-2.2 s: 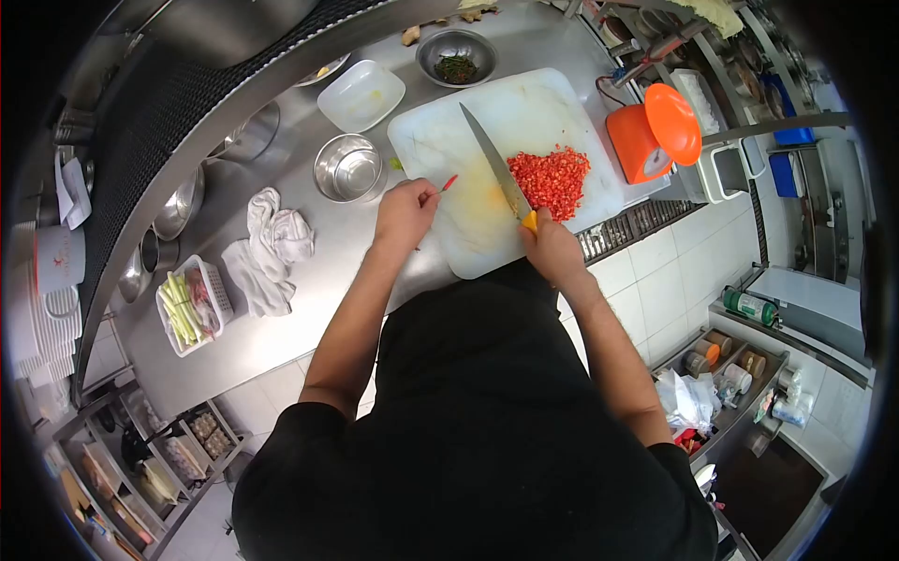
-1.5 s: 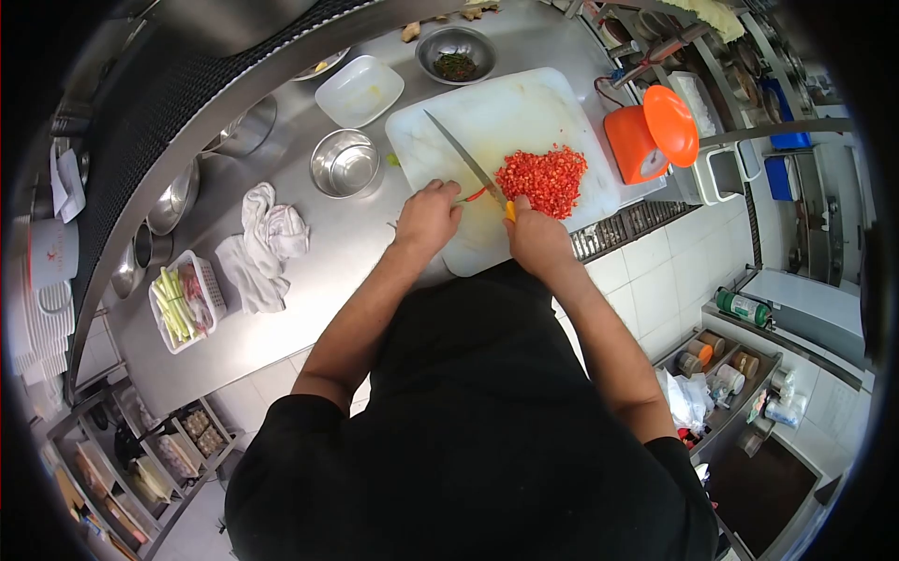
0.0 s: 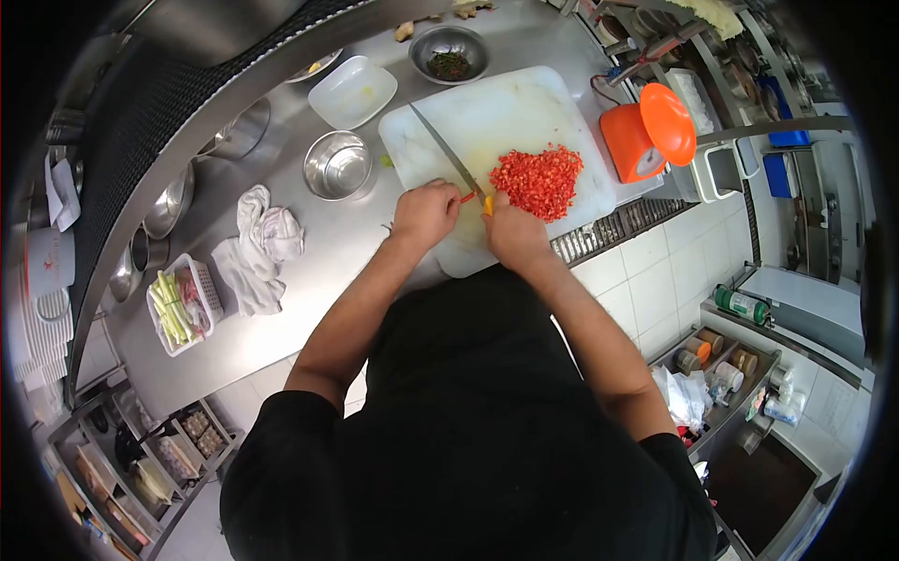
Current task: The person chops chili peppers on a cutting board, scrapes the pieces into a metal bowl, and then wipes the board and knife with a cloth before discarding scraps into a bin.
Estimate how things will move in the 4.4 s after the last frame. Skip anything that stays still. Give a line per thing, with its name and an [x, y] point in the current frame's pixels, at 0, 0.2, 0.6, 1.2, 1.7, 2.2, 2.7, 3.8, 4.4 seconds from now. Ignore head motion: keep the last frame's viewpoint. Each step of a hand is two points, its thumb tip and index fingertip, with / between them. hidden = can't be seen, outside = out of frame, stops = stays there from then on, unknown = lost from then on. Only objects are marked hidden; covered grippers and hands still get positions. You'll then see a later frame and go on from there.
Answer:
chef's knife with yellow handle: [458, 165] [460, 167] [460, 170] [452, 168] [453, 169] [450, 169] [449, 169] [448, 173] [494, 181]
left hand: [454, 202]/[454, 203] [454, 201]/[454, 203] [454, 200]/[454, 203] [457, 205]/[454, 205] [456, 203]/[453, 201] [457, 202]/[454, 202] [456, 204]/[454, 203] [456, 199]/[453, 200] [456, 87]/[459, 74]
right hand: [484, 219]/[503, 210] [487, 219]/[504, 211] [488, 224]/[506, 215] [484, 224]/[499, 217] [485, 222]/[500, 216] [484, 225]/[498, 219] [482, 226]/[498, 218] [476, 228]/[496, 218] [511, 231]/[529, 226]

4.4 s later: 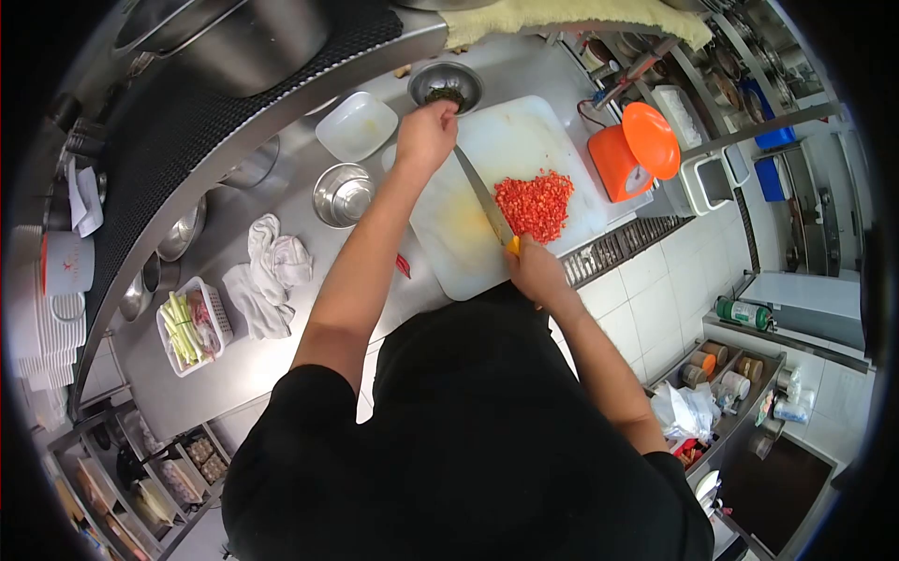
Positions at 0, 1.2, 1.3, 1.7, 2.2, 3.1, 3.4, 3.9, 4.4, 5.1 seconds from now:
chef's knife with yellow handle: [490, 208] [489, 200] [489, 200] [488, 200] [488, 200] [488, 201] [487, 198] [474, 196] stops
small bunch of red chili peppers: [402, 264] [405, 263] [403, 262] [403, 264] [418, 263] [463, 213] [457, 224] [473, 225] stops
left hand: [451, 121]/[454, 108] [392, 259]/[398, 249] [389, 261]/[397, 248] [395, 272]/[396, 261] [411, 272]/[413, 263] [462, 218]/[460, 212] [455, 232]/[453, 221] [471, 231]/[471, 227] stops
right hand: [507, 254]/[525, 248] [507, 254]/[524, 248] [507, 254]/[524, 248] [506, 255]/[524, 249] [507, 255]/[524, 248] [509, 253]/[526, 247] [509, 252]/[526, 245] [502, 244]/[519, 234] [502, 237]/[517, 230] [495, 242]/[510, 235]

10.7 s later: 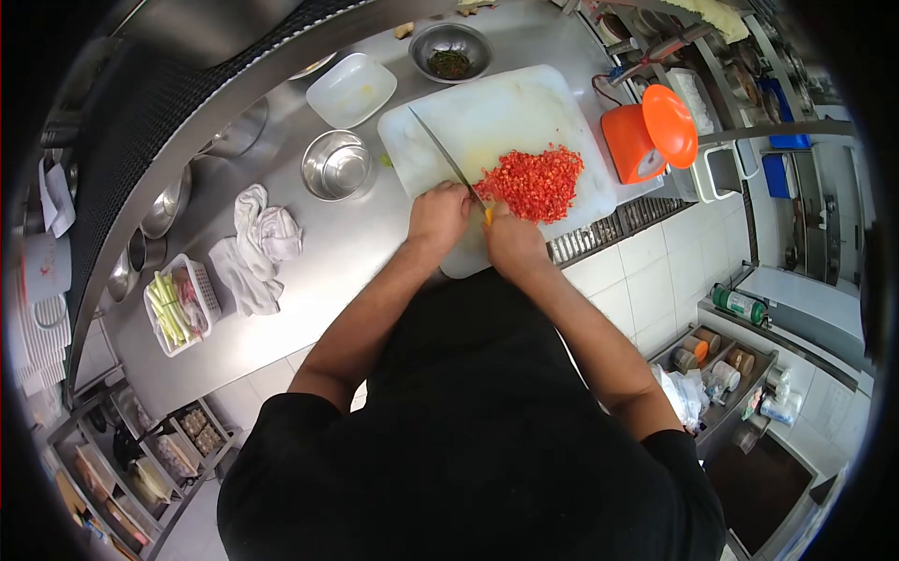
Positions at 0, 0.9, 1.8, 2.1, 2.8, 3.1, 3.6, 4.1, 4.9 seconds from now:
chef's knife with yellow handle: [458, 171] [457, 169] [459, 173] [458, 170] [496, 179] [499, 176] [500, 176] [513, 184] [569, 218]
pile of chopped red chili: [537, 182] [537, 182] [537, 182] [537, 182] [537, 182] [537, 182] [537, 182] [542, 181] [563, 176]
small shiny steel bowl: [337, 165] [337, 165] [337, 165] [337, 165] [337, 165] [337, 165] [337, 165] [356, 154] [442, 143]
left hand: [467, 201]/[463, 200] [462, 202]/[462, 201] [464, 204]/[461, 202] [465, 203]/[461, 202] [463, 178]/[457, 175] [459, 57]/[446, 58] [397, 151]/[383, 124] [384, 188]/[380, 185] [584, 233]/[579, 167]
right hand: [486, 228]/[504, 219] [485, 227]/[503, 218] [487, 233]/[506, 225] [484, 229]/[504, 217] [511, 235]/[531, 230] [513, 235]/[531, 230] [514, 237]/[531, 233] [531, 241]/[548, 234] [595, 259]/[605, 243]

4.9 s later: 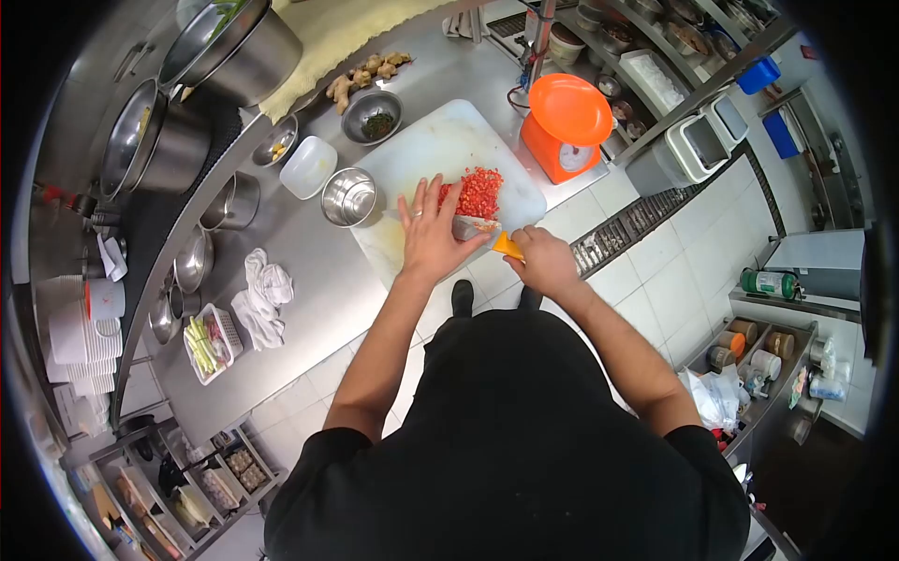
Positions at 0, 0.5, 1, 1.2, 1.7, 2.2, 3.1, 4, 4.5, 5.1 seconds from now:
chef's knife with yellow handle: [475, 229] [477, 230] [465, 227] [473, 231] [476, 225] [482, 222] [490, 187] [481, 193] [488, 199] [488, 204]
pile of chopped red chili: [475, 194] [478, 193] [475, 192] [478, 188] [476, 191] [471, 196] [459, 206] stops
left hand: [485, 239]/[458, 181] [494, 231]/[474, 172] [478, 189]/[452, 147] [492, 202]/[469, 155] [477, 188]/[445, 149] [444, 183]/[430, 160] [500, 215]/[444, 179] [497, 205]/[440, 168] [465, 196]/[418, 168] [442, 181]/[399, 159]
right hand: [511, 261]/[519, 243] [515, 246]/[517, 227] [509, 238]/[505, 218] [511, 237]/[507, 217] [515, 242]/[516, 224] [524, 244]/[529, 226] [516, 221]/[507, 237] [509, 226]/[501, 244] [512, 226]/[504, 244] [512, 233]/[505, 251]

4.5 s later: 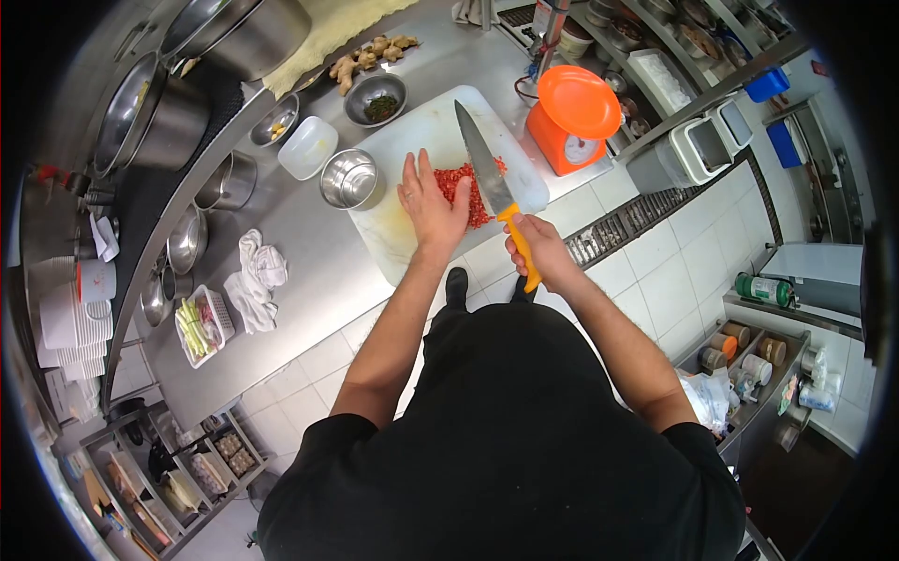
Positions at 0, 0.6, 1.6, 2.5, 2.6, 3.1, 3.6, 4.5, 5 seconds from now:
chef's knife with yellow handle: [493, 187] [492, 192] [498, 198] [543, 261] [531, 261] [494, 248] [482, 237] [388, 203] [444, 201]
pile of chopped red chili: [465, 194] [464, 195] [460, 197] [470, 188] [470, 187] [469, 180] [463, 173] [455, 172] [455, 172]
left hand: [469, 182]/[422, 152] [445, 166]/[403, 141] [435, 167]/[420, 164] [486, 213]/[445, 174] [492, 209]/[453, 172] [476, 189]/[462, 170] [459, 178]/[454, 167] [364, 160]/[355, 157] [356, 159]/[354, 160]
right hand: [516, 215]/[507, 233] [516, 222]/[507, 240] [522, 231]/[513, 248] [561, 298]/[563, 307] [548, 294]/[554, 301] [503, 272]/[513, 280] [493, 263]/[506, 266] [406, 215]/[419, 228] [480, 218]/[492, 230]

